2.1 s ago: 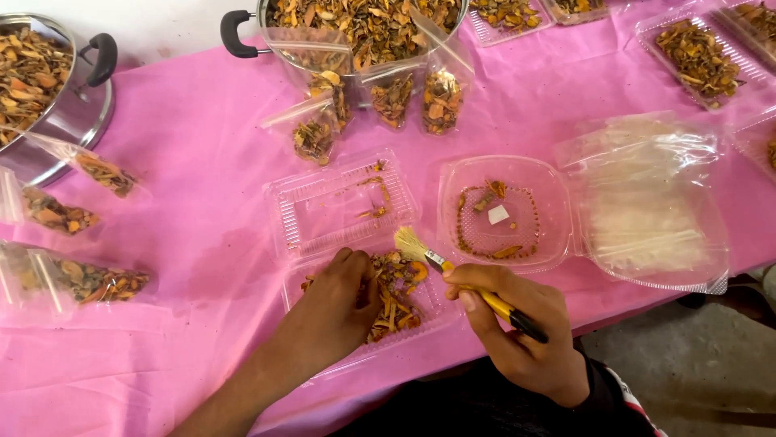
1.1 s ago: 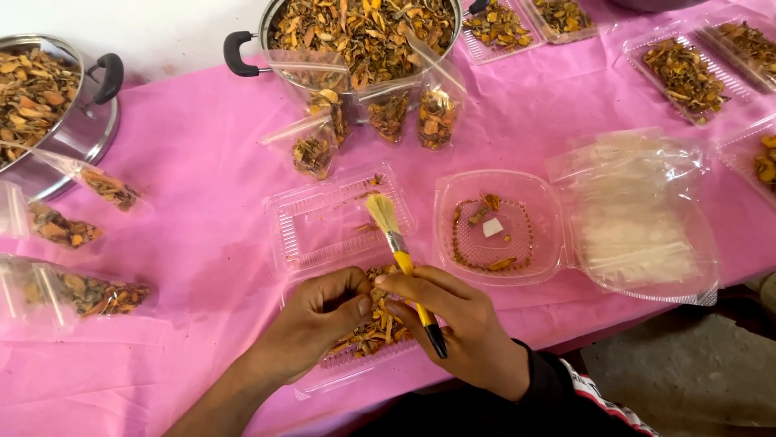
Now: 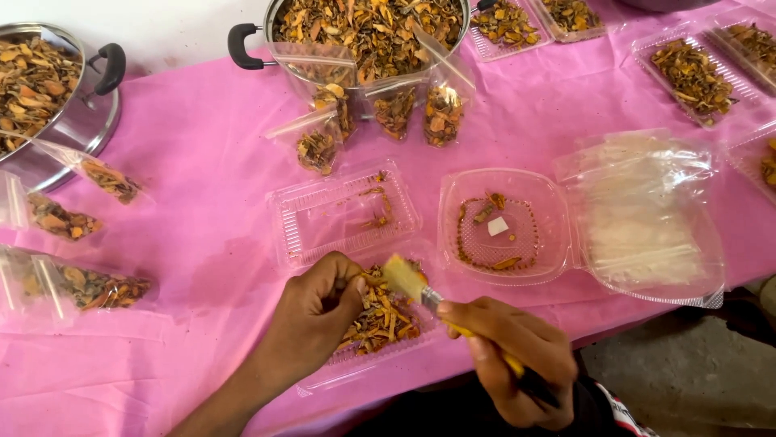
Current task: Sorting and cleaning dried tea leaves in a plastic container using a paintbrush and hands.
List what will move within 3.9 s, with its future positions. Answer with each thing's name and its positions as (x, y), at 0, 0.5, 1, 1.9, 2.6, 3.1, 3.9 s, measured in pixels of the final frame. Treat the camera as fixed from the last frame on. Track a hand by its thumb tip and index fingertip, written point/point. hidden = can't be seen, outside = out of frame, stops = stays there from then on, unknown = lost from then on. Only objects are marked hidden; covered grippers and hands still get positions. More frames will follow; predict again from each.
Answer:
yellow-handled paintbrush: (461, 323) (428, 262) (520, 223) (429, 337) (417, 324) (431, 329) (500, 357)
small orange dried leaf piece: (365, 289) (385, 289) (497, 234) (508, 234) stops
small reddish dried leaf piece: hidden hidden hidden hidden (386, 338) (400, 359) (364, 319)
left hand: (363, 283)/(357, 303) (375, 293)/(373, 308) (307, 314)/(338, 304) (357, 288)/(350, 307) (380, 335)/(375, 354) (391, 368)/(396, 361) (361, 338)/(368, 345)
right hand: (472, 338)/(449, 309) (413, 298)/(409, 274) (499, 239)/(496, 233) (449, 356)/(427, 325) (402, 361)/(393, 341) (416, 360)/(409, 350) (508, 358)/(463, 339)

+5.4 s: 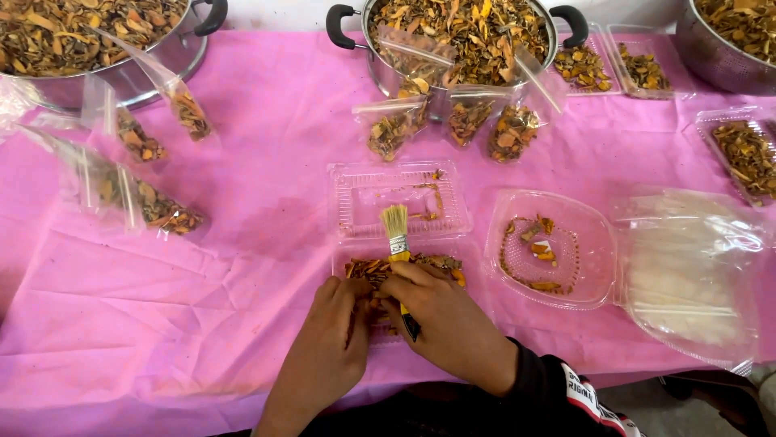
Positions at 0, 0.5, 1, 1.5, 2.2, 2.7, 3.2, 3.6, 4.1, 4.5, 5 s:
yellow-handled paintbrush: (401, 269) (417, 269) (406, 297) (435, 305) (414, 363) (377, 306) (424, 311) (457, 343) (415, 314) (592, 225) (436, 270)
flat orange dried leaf piece: hidden hidden (370, 317) (358, 304) (351, 297) (354, 321) (360, 311) (360, 304) (378, 329) (560, 233) hidden
left hand: (366, 309)/(375, 306) (363, 301)/(365, 303) (360, 323)/(364, 328) (354, 316)/(350, 328) (347, 305)/(343, 322) (348, 323)/(350, 335) (359, 321)/(351, 337) (356, 316)/(351, 334) (372, 330)/(379, 326) (355, 300)/(367, 291) (359, 309)/(374, 301)
right hand: (385, 303)/(386, 305) (393, 303)/(392, 303) (384, 324)/(383, 326) (426, 334)/(398, 300) (435, 397)/(412, 359) (382, 334)/(356, 320) (423, 334)/(409, 298) (463, 378)/(430, 337) (410, 336)/(392, 320) (569, 242)/(558, 218) (435, 320)/(412, 308)

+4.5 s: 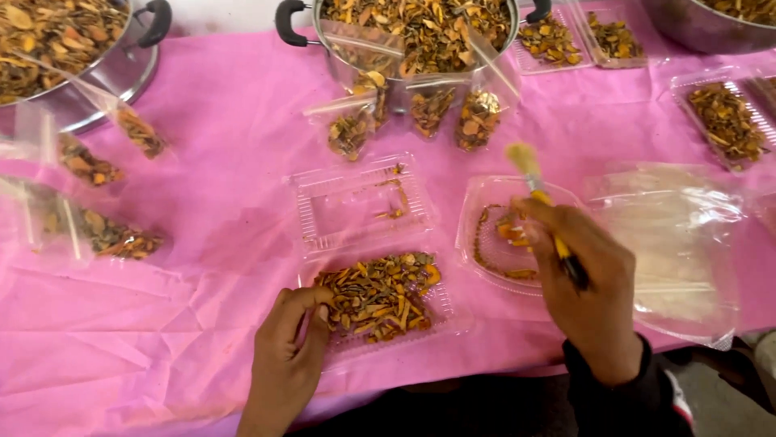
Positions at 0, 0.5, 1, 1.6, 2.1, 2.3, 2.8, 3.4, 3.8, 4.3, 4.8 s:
yellow-handled paintbrush: (547, 215) (402, 272) (400, 276) (404, 284) (406, 360) (445, 353) (375, 308) (364, 323) (384, 310) (423, 345) (346, 328)
pinch of brown dried leaf slivers: hidden hidden hidden (365, 320) (356, 322) (353, 322) (345, 325) (346, 341) (352, 333) (337, 333) (338, 337)
left hand: (321, 311)/(334, 300) (325, 320)/(341, 310) (351, 328)/(359, 317) (348, 330)/(354, 331) (340, 332)/(346, 332) (338, 332)/(345, 329) (330, 339)/(336, 326) (340, 351)/(349, 333) (345, 351)/(348, 347) (335, 344)/(339, 342) (325, 351)/(338, 355)
right hand: (525, 235)/(512, 210) (404, 323)/(381, 314) (421, 326)/(363, 305) (379, 331)/(360, 309) (430, 388)/(402, 369) (435, 380)/(421, 368) (362, 336)/(349, 307) (354, 348)/(346, 340) (381, 338)/(370, 317) (433, 353)/(400, 334) (350, 356)/(324, 341)

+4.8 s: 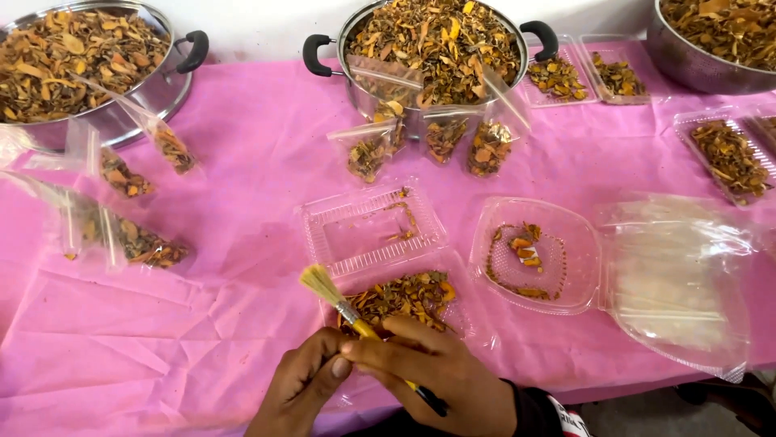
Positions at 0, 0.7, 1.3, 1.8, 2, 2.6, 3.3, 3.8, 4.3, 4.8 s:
yellow-handled paintbrush: (371, 336) (468, 358) (438, 331) (525, 265) (555, 236) (380, 293) (391, 287) (399, 301) (418, 304) (426, 299)
pinch of brown dried leaf slivers: (358, 350) (359, 356) (365, 351) (479, 275) (524, 245) stops
left hand: (346, 360)/(357, 366) (358, 364)/(364, 372) (356, 365)/(369, 368) (358, 346)/(358, 327) (353, 336)/(356, 321) (346, 330)/(359, 318) (351, 329)/(361, 323) (374, 343)/(377, 314) (393, 336)/(397, 314) (396, 340)/(392, 347)
right hand: (373, 364)/(351, 347) (457, 378)/(435, 365) (430, 356)/(402, 334) (495, 282)/(483, 278) (521, 255)/(514, 247) (355, 348)/(346, 302) (387, 334)/(364, 300) (416, 336)/(381, 331) (426, 343)/(386, 319) (412, 348)/(397, 317)

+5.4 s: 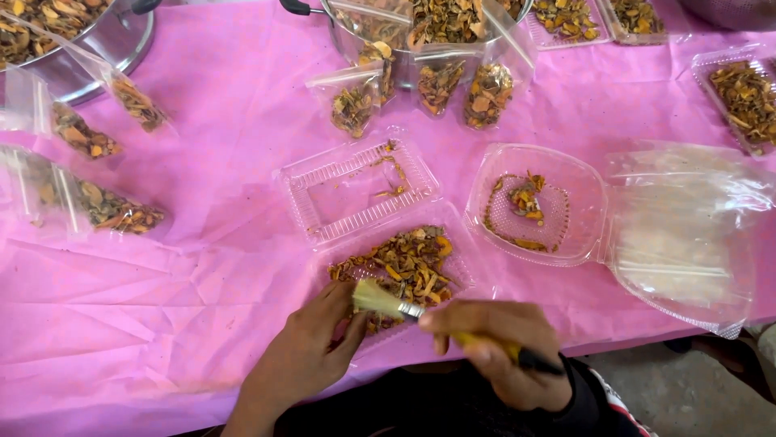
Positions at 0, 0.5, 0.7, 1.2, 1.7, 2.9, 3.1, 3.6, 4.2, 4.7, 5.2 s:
yellow-handled paintbrush: (451, 328) (488, 304) (458, 315) (497, 334) (489, 340) (478, 321) (469, 314) (468, 297) (492, 280) stops
small bunch of dried leaves: hidden (368, 298) (356, 307) (357, 297) (366, 275) (528, 221) stops
left hand: (372, 316)/(367, 312) (371, 317)/(375, 295) (364, 318)/(366, 306) (358, 311)/(363, 322) (372, 287)/(379, 295) (384, 311)/(383, 287) (367, 302)/(376, 275) (366, 324)/(379, 281) (369, 323)/(376, 321) (373, 318)/(396, 301) (335, 310)/(369, 278)
right hand: (483, 337)/(437, 313) (512, 309)/(464, 296) (484, 326)/(443, 308) (528, 373)/(475, 333) (508, 361)/(465, 331) (471, 330)/(458, 304) (463, 324)/(447, 297) (467, 312)/(445, 289) (496, 288)/(472, 271) stops

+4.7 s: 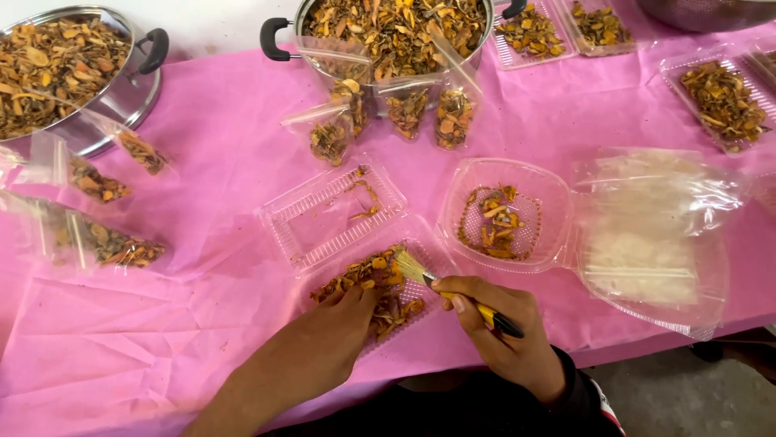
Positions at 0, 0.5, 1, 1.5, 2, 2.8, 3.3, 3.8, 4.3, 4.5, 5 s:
yellow-handled paintbrush: (456, 294) (457, 294) (464, 300) (425, 333) (413, 352) (437, 309) (409, 320) (443, 327) (403, 349) (400, 343) (415, 342)
bunch of yellow-brown dried leaves: hidden (351, 295) (334, 290) (333, 294) (329, 290) (346, 298) (342, 301) (338, 304) (323, 281) (327, 275) (489, 211)
left hand: (353, 333)/(375, 315) (317, 327)/(350, 294) (330, 310)/(321, 322) (331, 309)/(347, 304) (325, 302)/(339, 307) (342, 309)/(355, 288) (338, 314)/(345, 290) (334, 315)/(356, 300) (320, 293)/(341, 283) (324, 289)/(340, 281) (494, 212)/(501, 204)
right hand: (458, 302)/(437, 287) (458, 302)/(438, 287) (475, 313)/(459, 292) (440, 359)/(416, 329) (427, 358)/(405, 342) (450, 328)/(426, 306) (426, 328)/(404, 314) (459, 356)/(435, 323) (418, 362)/(398, 342) (415, 368)/(396, 338) (412, 348)/(397, 328)

